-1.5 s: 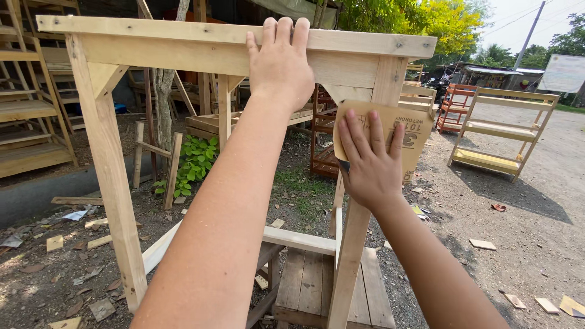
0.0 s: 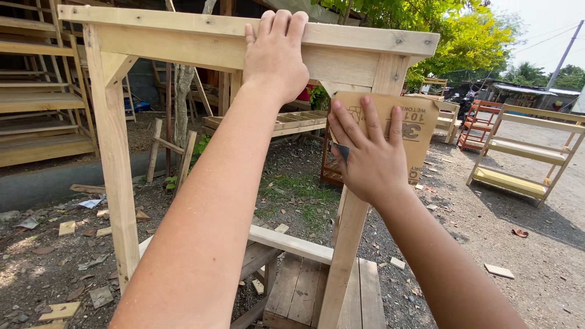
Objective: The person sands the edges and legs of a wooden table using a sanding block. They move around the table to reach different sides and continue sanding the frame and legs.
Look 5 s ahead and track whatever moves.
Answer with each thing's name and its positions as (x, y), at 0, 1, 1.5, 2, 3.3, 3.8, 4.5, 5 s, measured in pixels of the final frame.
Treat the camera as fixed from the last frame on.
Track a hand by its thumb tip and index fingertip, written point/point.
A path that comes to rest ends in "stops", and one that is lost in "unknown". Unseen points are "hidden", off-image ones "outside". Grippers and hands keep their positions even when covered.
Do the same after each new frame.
tan sandpaper sheet with dark grit side: (386, 135) (399, 119) (386, 93) (397, 102) (404, 133) (413, 110) (387, 159) (385, 144)
left hand: (288, 60)/(301, 14) (314, 59)/(325, 11) (319, 57)/(323, 12) (308, 55)/(318, 4) (364, 146)/(379, 147) (362, 149)/(381, 154) (358, 159)/(381, 165) (354, 169)/(375, 172)
right hand: (328, 145)/(327, 106) (345, 130)/(348, 92) (332, 113)/(333, 73) (338, 120)/(339, 76) (360, 142)/(357, 104) (373, 134)/(383, 95) (363, 172)/(375, 138) (365, 155)/(391, 119)

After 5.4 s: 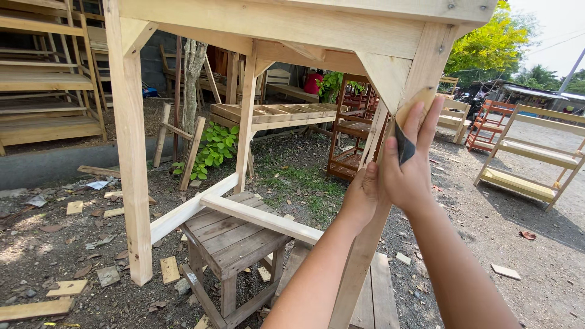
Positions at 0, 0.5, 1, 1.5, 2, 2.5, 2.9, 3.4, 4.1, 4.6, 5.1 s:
tan sandpaper sheet with dark grit side: (413, 122) (378, 221) (383, 214) (390, 203) (403, 164) (394, 152) (399, 181) (390, 205) (401, 159) (408, 152) (405, 168)
left hand: (372, 164)/(391, 167) (343, 173)/(378, 192) (337, 173)/(373, 190) (338, 169)/(378, 187) (338, 166)/(375, 191) (342, 179)/(380, 189) (337, 181)/(373, 193) (339, 173)/(369, 185) (343, 173)/(342, 160) (342, 173)/(338, 147) (336, 193)/(336, 166)
right hand: (388, 131)/(419, 90) (350, 237)/(371, 206) (345, 220)/(360, 188) (351, 213)/(365, 185) (361, 181)/(378, 147) (362, 173)/(389, 144) (359, 186)/(382, 154) (349, 215)/(356, 183) (359, 180)/(374, 146) (361, 171)/(379, 139) (358, 180)/(373, 150)

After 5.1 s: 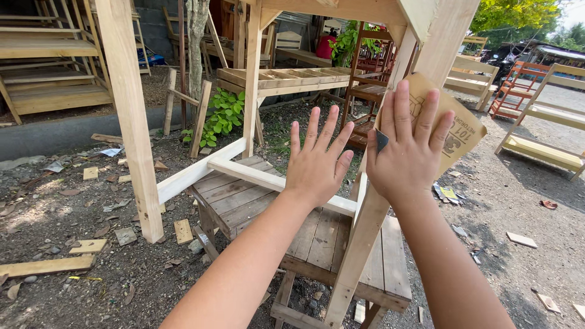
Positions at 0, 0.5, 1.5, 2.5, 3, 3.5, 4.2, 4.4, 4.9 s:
tan sandpaper sheet with dark grit side: (430, 124) (411, 174) (379, 255) (367, 257) (379, 225) (353, 298) (357, 302) (395, 237) (370, 293)
left hand: (350, 153)/(350, 123) (346, 185)/(350, 153) (334, 227)/(337, 196) (323, 245)/(323, 215) (320, 249)/(320, 219) (316, 261)/(317, 231) (310, 279)/(307, 249) (312, 281)/(308, 251) (314, 287)/(308, 256)
right hand: (375, 139)/(394, 105) (359, 183)/(375, 152) (334, 258)/(336, 227) (332, 270)/(341, 245) (338, 241)/(350, 217) (327, 308)/(322, 281) (330, 312)/(322, 285) (348, 246)/(358, 225) (333, 294)/(334, 269)

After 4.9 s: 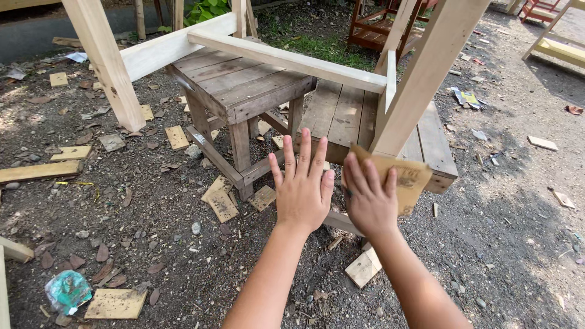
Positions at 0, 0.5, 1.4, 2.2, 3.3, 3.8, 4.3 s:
tan sandpaper sheet with dark grit side: (389, 180) (372, 207) (418, 115) (432, 73) (406, 119) (389, 148) outside
left hand: (330, 171)/(323, 138) (326, 167)/(317, 134) (316, 174)/(307, 142) (317, 176)/(310, 144) (355, 87)/(358, 39) (372, 58)/(380, 2) outside
right hand: (347, 184)/(349, 158) (339, 213)/(335, 189) (368, 132)/(389, 98) (374, 105)/(397, 70) (358, 134)/(370, 100) (357, 163)/(352, 127) (406, 1)/outside

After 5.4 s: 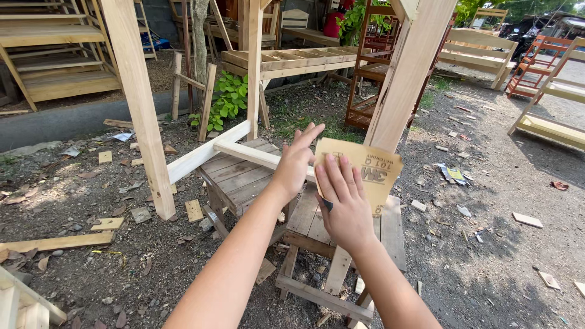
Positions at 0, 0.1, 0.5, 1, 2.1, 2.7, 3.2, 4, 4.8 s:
tan sandpaper sheet with dark grit side: (358, 174) (357, 153) (344, 146) (360, 108) (380, 66) (363, 102) (360, 110) (362, 98) (370, 71)
left hand: (311, 153)/(323, 124) (306, 157)/(315, 116) (338, 139)/(337, 127) (373, 98)/(368, 100) (391, 58)/(382, 40) (372, 95)/(373, 87) (377, 95)/(379, 95) (372, 88)/(380, 96) (380, 73)/(383, 68)
right hand: (318, 196)/(321, 167) (325, 180)/(325, 151) (375, 138)/(375, 132) (390, 107)/(404, 88) (385, 117)/(404, 97) (380, 116)/(400, 97) (376, 116)/(400, 97) (374, 115)/(398, 96) (381, 117)/(398, 98)

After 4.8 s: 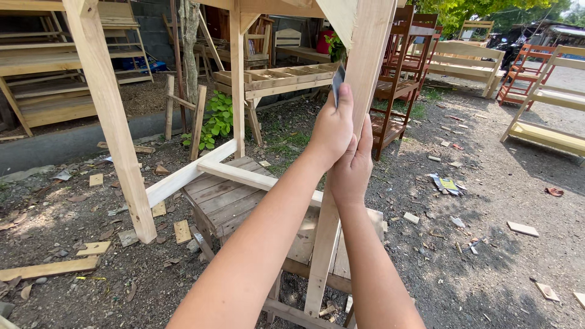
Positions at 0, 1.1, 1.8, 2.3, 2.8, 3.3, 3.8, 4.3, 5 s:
tan sandpaper sheet with dark grit side: (338, 89) (325, 155) (343, 126) (347, 90) (340, 122) (346, 77) (340, 121) (336, 129) (331, 151)
left hand: (345, 91)/(353, 86) (342, 139)/(335, 114) (359, 123)/(339, 86) (356, 105)/(339, 73) (356, 101)/(340, 73) (351, 94)/(342, 74) (352, 113)/(340, 83) (347, 122)/(344, 101) (343, 152)/(350, 139)
right hand: (352, 133)/(368, 114) (341, 153)/(364, 131) (338, 152)/(363, 129) (347, 150)/(362, 130) (332, 154)/(364, 131) (347, 151)/(364, 131) (339, 154)/(364, 132) (350, 150)/(365, 130) (354, 151)/(371, 129)

